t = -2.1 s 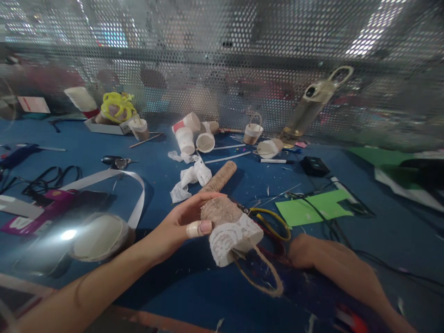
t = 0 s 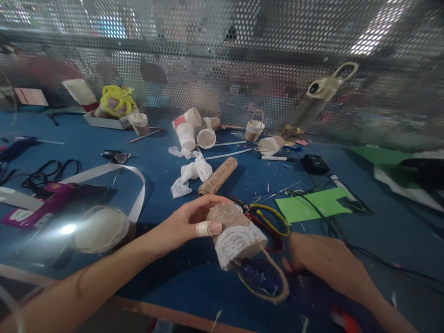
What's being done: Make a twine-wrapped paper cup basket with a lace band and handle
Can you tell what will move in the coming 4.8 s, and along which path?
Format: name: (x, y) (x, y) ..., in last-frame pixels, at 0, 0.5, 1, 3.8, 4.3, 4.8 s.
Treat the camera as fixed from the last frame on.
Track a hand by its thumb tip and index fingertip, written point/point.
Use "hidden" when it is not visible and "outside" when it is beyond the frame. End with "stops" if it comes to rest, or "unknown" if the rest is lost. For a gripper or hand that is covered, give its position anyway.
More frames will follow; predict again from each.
twine-wrapped cup basket with lace band: (234, 237) (235, 237) (232, 230) (232, 227) (232, 228) (234, 232)
left hand: (225, 225)/(233, 204) (224, 223)/(232, 204) (219, 222)/(229, 198) (215, 217)/(226, 195) (216, 219)/(227, 196) (218, 227)/(229, 199)

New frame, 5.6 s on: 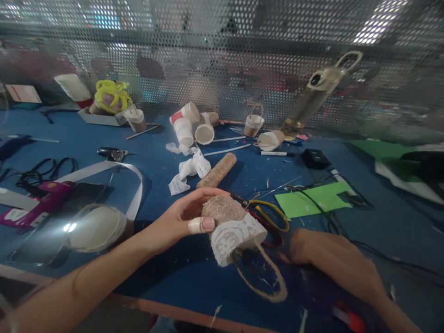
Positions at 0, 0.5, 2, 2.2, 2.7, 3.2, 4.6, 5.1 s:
left hand: (214, 223)/(228, 196) (222, 220)/(231, 201) (222, 220)/(232, 203) (219, 219)/(230, 200) (216, 213)/(227, 195) stops
right hand: (293, 244)/(299, 271) (285, 244)/(301, 274) (283, 245)/(296, 271) (287, 243)/(303, 272) (290, 244)/(306, 274) (294, 244)/(308, 274) (295, 250)/(307, 276) (295, 246)/(306, 268)

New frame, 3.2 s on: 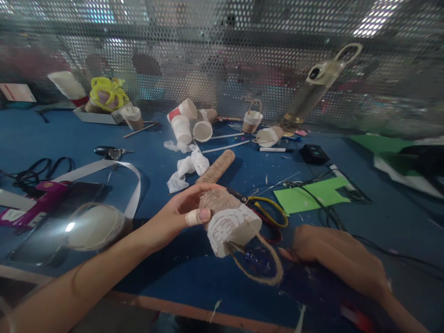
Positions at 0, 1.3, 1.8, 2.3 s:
twine-wrapped cup basket with lace band: (228, 222) (228, 221) (229, 220) (228, 209)
left hand: (212, 210)/(223, 190) (213, 214)/(223, 190) (212, 211)/(222, 184) (215, 218)/(226, 186)

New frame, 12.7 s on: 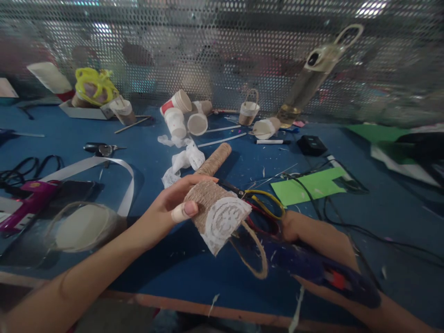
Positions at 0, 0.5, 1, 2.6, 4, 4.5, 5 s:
left hand: (194, 202)/(213, 182) (192, 201)/(210, 183) (194, 195)/(211, 181) (203, 190)/(217, 183) (204, 192)/(218, 188) (202, 189)/(216, 185) (192, 181)/(212, 182)

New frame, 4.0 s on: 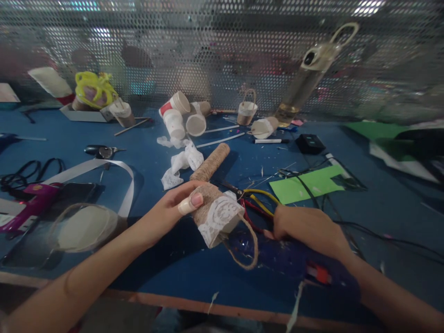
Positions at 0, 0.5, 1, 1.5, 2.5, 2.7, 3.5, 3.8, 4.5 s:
twine-wrapped cup basket with lace band: (217, 214) (214, 210) (212, 205) (210, 197) (200, 178) (203, 185) (214, 197) (214, 199) (216, 201)
dark blue hot glue gun: (290, 258) (292, 257) (296, 254) (301, 250) (307, 231) (310, 243) (307, 249) stops
left hand: (201, 192)/(215, 188) (198, 189)/(213, 185) (189, 182)/(209, 183) (187, 177)/(206, 178) (181, 178)/(189, 169) (187, 190)/(187, 169) (199, 216)/(196, 180) (200, 216)/(197, 179) (202, 225)/(198, 181)
right hand: (265, 226)/(276, 241) (272, 220)/(282, 238) unknown

